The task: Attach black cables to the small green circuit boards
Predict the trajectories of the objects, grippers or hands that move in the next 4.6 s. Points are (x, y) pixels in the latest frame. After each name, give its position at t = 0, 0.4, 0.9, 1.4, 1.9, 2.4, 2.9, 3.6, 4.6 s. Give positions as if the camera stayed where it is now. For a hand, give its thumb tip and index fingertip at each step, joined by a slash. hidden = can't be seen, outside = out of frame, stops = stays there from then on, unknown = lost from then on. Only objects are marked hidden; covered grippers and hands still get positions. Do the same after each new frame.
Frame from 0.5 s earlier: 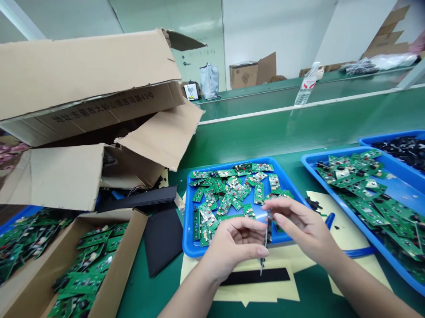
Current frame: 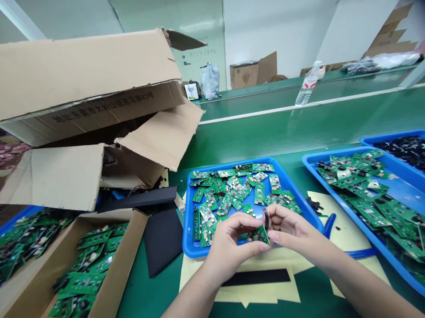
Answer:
long green circuit board: (261, 235) (262, 233) (267, 236) (258, 230) (255, 227) (260, 229) (258, 230) (258, 236) (254, 226)
small black foam piece: (266, 218) (270, 219) (271, 214) (271, 222) (265, 228) (271, 235) (268, 234) (260, 225) (258, 223)
left hand: (272, 253)/(263, 228) (268, 245)/(267, 226) (272, 251)/(273, 233) (269, 241)/(264, 223) (257, 232)/(263, 219) (263, 237)/(267, 221) (269, 241)/(264, 222) (262, 232)/(257, 212) (260, 232)/(260, 218)
right hand: (265, 234)/(264, 226) (268, 226)/(269, 227) (271, 220)/(276, 232) (272, 227)/(275, 237) (270, 228)/(269, 236) (267, 232)/(273, 241) (265, 233)/(272, 241) (265, 233)/(263, 237) (260, 227)/(261, 236)

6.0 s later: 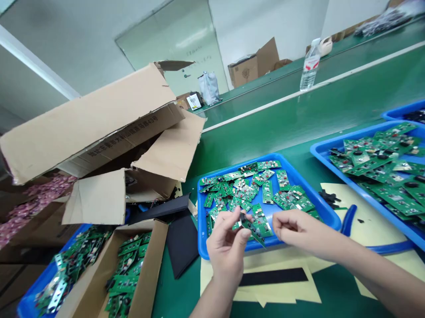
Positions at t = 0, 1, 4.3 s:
long green circuit board: (252, 227) (269, 245) (251, 222)
left hand: (249, 231)/(243, 210) (268, 226)/(257, 208) unknown
right hand: (276, 237)/(287, 242) (269, 224)/(255, 205) (309, 231)/(287, 218)

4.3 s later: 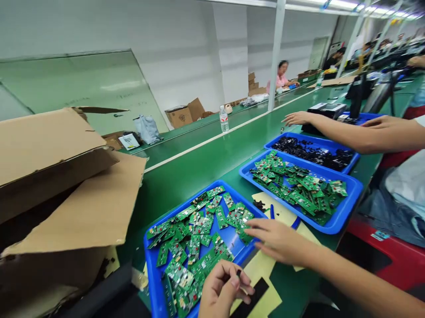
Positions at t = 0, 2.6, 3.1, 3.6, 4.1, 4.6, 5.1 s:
long thin black strip: (251, 300) hidden hidden outside outside outside outside

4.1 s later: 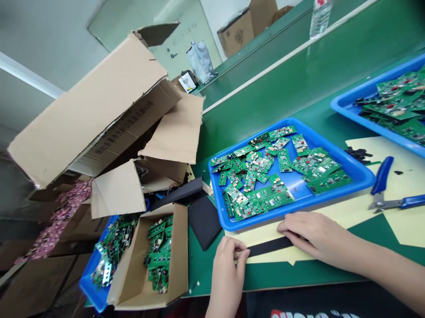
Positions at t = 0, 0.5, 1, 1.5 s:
long thin black strip: (269, 246) (270, 246) (297, 244) (291, 238)
left hand: (243, 249)/(247, 256) (242, 248)/(246, 255) (236, 247)/(243, 254) (238, 249)/(241, 249)
right hand: (287, 229)/(282, 238) (286, 230)/(280, 237) (255, 251)/(248, 252) (249, 245)/(248, 252)

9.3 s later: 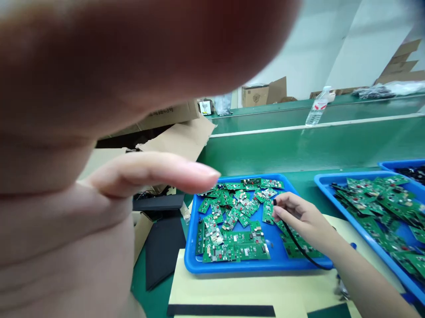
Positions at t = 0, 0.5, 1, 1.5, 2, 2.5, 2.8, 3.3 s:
long thin black strip: (297, 245) (297, 245) (297, 245) (295, 246) (271, 256) (282, 259) (277, 246) (278, 243)
long green circuit board: (239, 238) (239, 238) (239, 238) (236, 235) (244, 235) (245, 257) (243, 254) (247, 255)
right hand: (273, 209)/(274, 209) (274, 210)/(275, 211) (277, 208)/(275, 206) (275, 210)/(272, 207) (258, 228)/(259, 223) (265, 228)/(257, 231) (264, 238)/(250, 231) (265, 236)/(249, 221)

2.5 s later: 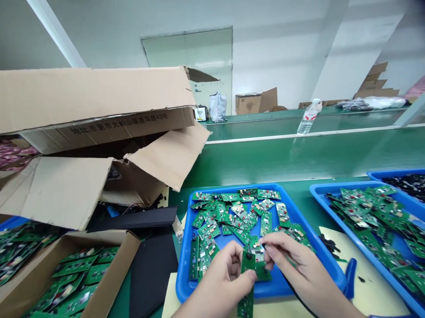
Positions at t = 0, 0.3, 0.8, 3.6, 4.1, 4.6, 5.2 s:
long thin black strip: (290, 286) (283, 270) (282, 265) hidden (276, 278) (275, 282) (277, 275)
long green circuit board: (247, 283) (244, 279) (249, 279) hidden (255, 274) stops
left hand: (260, 274)/(246, 267) (256, 264)/(252, 251) (258, 259)/(254, 250) unknown
right hand: (268, 249)/(259, 252) (268, 260)/(252, 253) (268, 257)/(250, 239) unknown

